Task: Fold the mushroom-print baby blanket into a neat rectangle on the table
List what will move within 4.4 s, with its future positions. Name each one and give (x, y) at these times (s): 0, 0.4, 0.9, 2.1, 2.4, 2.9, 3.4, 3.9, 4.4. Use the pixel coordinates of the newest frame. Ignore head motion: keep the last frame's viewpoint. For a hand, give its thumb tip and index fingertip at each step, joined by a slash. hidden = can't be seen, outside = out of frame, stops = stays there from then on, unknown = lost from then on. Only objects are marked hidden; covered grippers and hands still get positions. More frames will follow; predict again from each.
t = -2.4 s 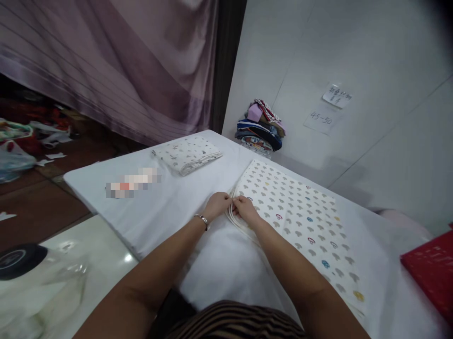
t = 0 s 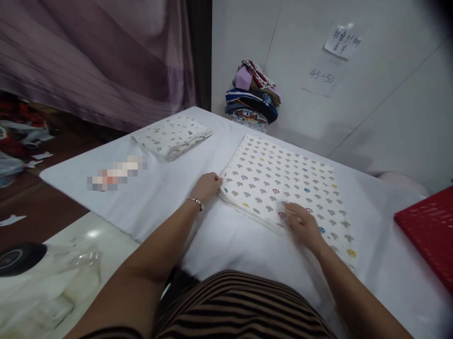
left hand: (220, 180)/(218, 183) (219, 179)/(217, 175) (219, 179)/(218, 177) (234, 204)/(231, 208) (231, 207)/(229, 209) (233, 205)/(231, 207) (229, 208)/(230, 210) (230, 207)/(230, 208) (234, 205)/(235, 206)
right hand: (288, 214)/(284, 209) (239, 208)/(237, 205) (238, 206)/(238, 207) (240, 202)/(239, 205) (240, 203)/(238, 205) (239, 207)/(238, 207) (239, 206)/(237, 207) (236, 211)/(237, 210) (241, 210)/(238, 205)

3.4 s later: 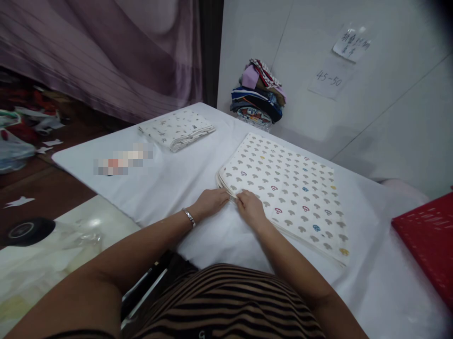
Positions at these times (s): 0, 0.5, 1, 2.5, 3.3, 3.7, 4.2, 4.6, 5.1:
left hand: (227, 200)/(228, 202) (228, 199)/(228, 201) (232, 197)/(233, 199) (232, 198)/(234, 199) (231, 198)/(233, 199) (230, 199)/(232, 200) (228, 200)/(229, 201) (217, 174)/(218, 176) (221, 166)/(223, 168)
right hand: (237, 199)/(235, 200) (234, 203)/(235, 203) (238, 203)/(236, 198) (273, 223)/(269, 220) (258, 216)/(256, 215) (247, 211)/(242, 206) (234, 202)/(229, 200) stops

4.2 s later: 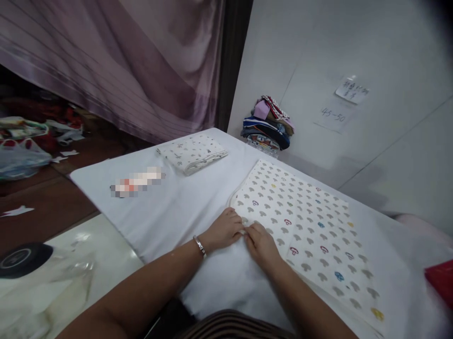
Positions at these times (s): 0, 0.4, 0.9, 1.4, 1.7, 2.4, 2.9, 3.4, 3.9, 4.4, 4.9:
mushroom-print baby blanket: (299, 219) (296, 218) (296, 214) (296, 213) (296, 213) (297, 214) (298, 215) (296, 215) (299, 215) (299, 216) (292, 212)
left hand: (241, 233)/(242, 234) (231, 202)/(231, 204) (234, 192)/(235, 195) (237, 194)/(236, 196) (232, 194)/(232, 195) (240, 189)/(238, 191) (239, 188)/(236, 190) (239, 187)/(238, 186) (239, 185)/(234, 189) (230, 202)/(230, 206) (229, 204)/(229, 203)
right hand: (249, 236)/(243, 233) (245, 237)/(240, 234) (246, 237)/(240, 233) (246, 237)/(241, 233) (246, 237)/(241, 233) (247, 237)/(241, 234) (248, 237)/(241, 234) (248, 237)/(242, 235) (247, 237)/(242, 234) (245, 236)/(240, 231) (231, 206)/(233, 207)

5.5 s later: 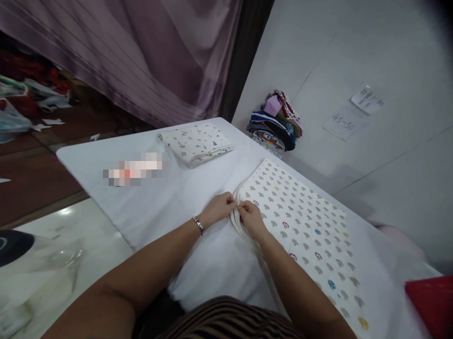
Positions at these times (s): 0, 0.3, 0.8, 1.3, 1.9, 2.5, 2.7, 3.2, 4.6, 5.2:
right hand: (238, 207)/(238, 210) (239, 207)/(239, 210) (238, 209)/(237, 211) (236, 208)/(235, 211) (251, 232)/(247, 235) (257, 218)/(253, 220) (248, 208)/(245, 210) (235, 201)/(237, 205) (237, 200)/(237, 205) (241, 202)/(241, 205)

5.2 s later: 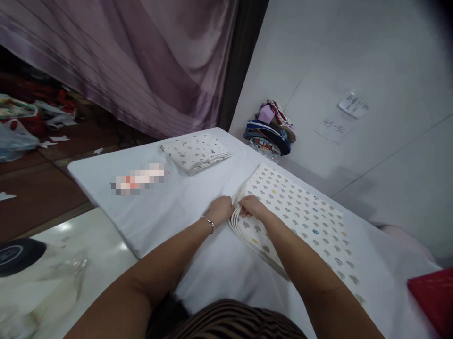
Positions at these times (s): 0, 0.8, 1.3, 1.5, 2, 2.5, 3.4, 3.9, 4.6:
left hand: (231, 205)/(230, 207) (230, 202)/(232, 201) (231, 199)/(235, 194) (232, 201)/(235, 194) (235, 205)/(238, 197) (238, 210)/(237, 198) (227, 209)/(229, 196) (227, 209)/(230, 203) (226, 210)/(229, 205)
right hand: (240, 205)/(240, 208) (242, 206)/(243, 208) (240, 207)/(240, 209) (240, 207)/(240, 210) (238, 205)/(237, 209) (234, 206)/(235, 211) (247, 203)/(243, 198) (245, 195)/(240, 196) (244, 194)/(241, 197)

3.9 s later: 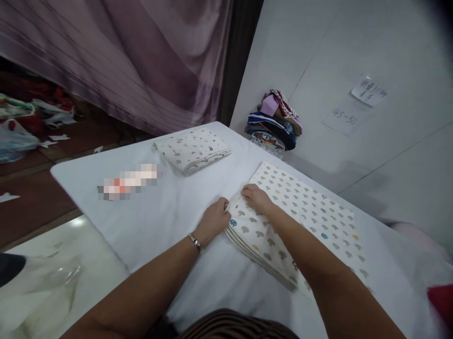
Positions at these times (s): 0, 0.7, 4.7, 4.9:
mushroom-print baby blanket: (299, 224) (298, 222) (291, 228) (298, 234)
left hand: (226, 213)/(229, 205) (225, 214)/(229, 208) (224, 227)/(224, 215) (226, 234)/(228, 220)
right hand: (246, 195)/(240, 197) (245, 195)/(241, 198) (344, 280)/(344, 262) (338, 275)/(339, 259)

